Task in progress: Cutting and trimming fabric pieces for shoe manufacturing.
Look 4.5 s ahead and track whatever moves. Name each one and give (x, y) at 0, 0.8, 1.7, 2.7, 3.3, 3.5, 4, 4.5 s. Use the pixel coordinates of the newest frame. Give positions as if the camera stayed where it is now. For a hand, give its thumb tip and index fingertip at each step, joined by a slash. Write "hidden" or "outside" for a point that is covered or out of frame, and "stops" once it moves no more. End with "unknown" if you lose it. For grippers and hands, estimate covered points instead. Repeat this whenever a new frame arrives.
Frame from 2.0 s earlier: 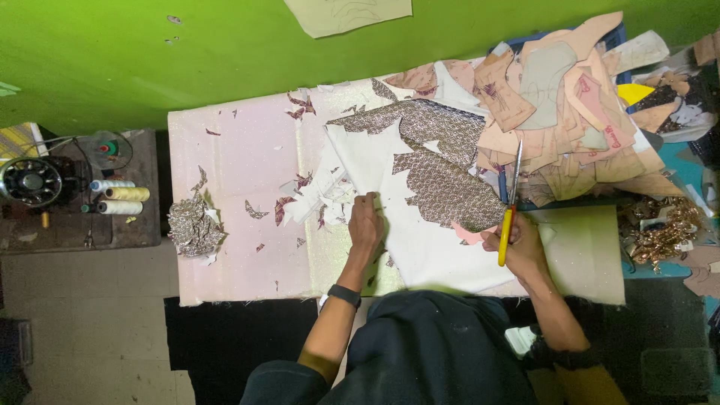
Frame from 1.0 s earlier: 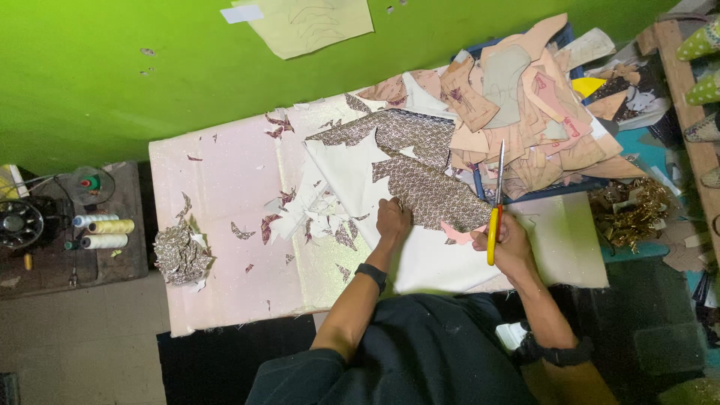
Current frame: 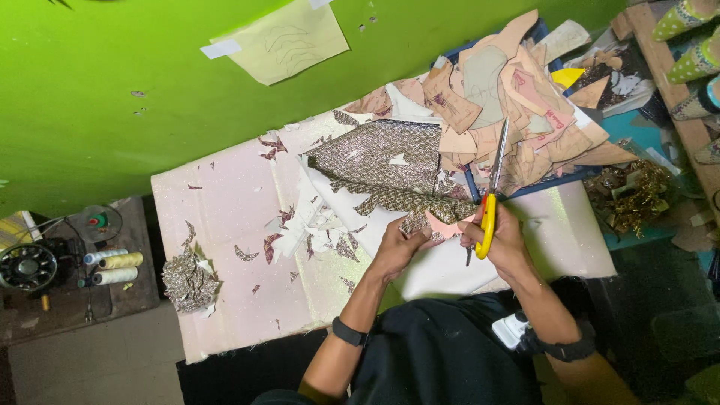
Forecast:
scissors with yellow and red handles: (492, 192) (475, 196) (538, 165) (526, 181) (523, 180) (522, 181) (512, 240) (464, 256)
brown patterned fabric sheet with white backing: (403, 186) (402, 189) (407, 180) (411, 183) (413, 186) (411, 186) (412, 178) (405, 171)
small pink pattern template: (443, 227) (436, 236) (423, 210) (427, 216) (426, 223) (427, 222) (416, 210) (404, 197)
left hand: (429, 230)/(434, 220) (427, 237)/(428, 221) (414, 213)/(419, 217) (420, 220)/(421, 220) (429, 231)/(424, 211) (429, 229)/(425, 215) (417, 217)/(414, 209) (408, 202)/(409, 198)
right hand: (463, 225)/(478, 217) (449, 230)/(463, 218) (476, 210)/(487, 177) (450, 208)/(484, 194) (448, 207)/(484, 193) (452, 205)/(484, 195) (488, 256)/(497, 250) (461, 270)/(458, 275)

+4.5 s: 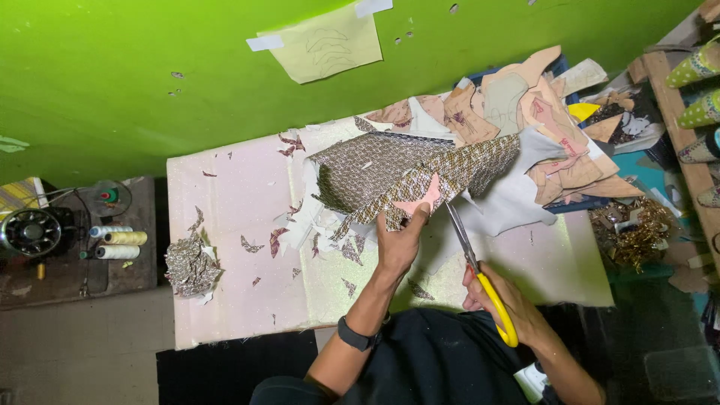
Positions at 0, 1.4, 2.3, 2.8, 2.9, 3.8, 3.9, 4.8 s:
scissors with yellow and red handles: (475, 264) (463, 250) (468, 255) (479, 261) (480, 262) (485, 272) (486, 275) (503, 290)
brown patterned fabric sheet with white backing: (425, 177) (432, 181) (431, 181) (435, 185) (435, 185) (429, 200) (427, 201) (419, 214)
small pink pattern template: (422, 201) (435, 212) (429, 214) (429, 221) (431, 222) (425, 237) (424, 239) (414, 257)
left hand: (426, 207)/(427, 204) (439, 219)/(438, 220) (432, 219)/(433, 222) (427, 229)/(428, 232) (430, 232)/(430, 235) (419, 245)/(419, 230) (417, 247)/(414, 227) (403, 264)/(405, 240)
right hand: (472, 278)/(466, 283) (466, 257)/(449, 274) (469, 264)/(466, 291) (483, 275)/(483, 299) (484, 274)/(482, 297) (491, 284)/(487, 304) (494, 286)/(489, 307) (505, 309)/(510, 309)

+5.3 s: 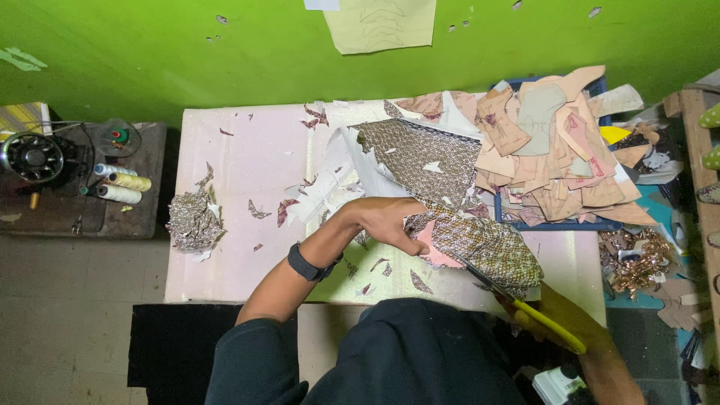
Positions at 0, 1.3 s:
left hand: (423, 252)/(421, 231) (426, 263)/(441, 246)

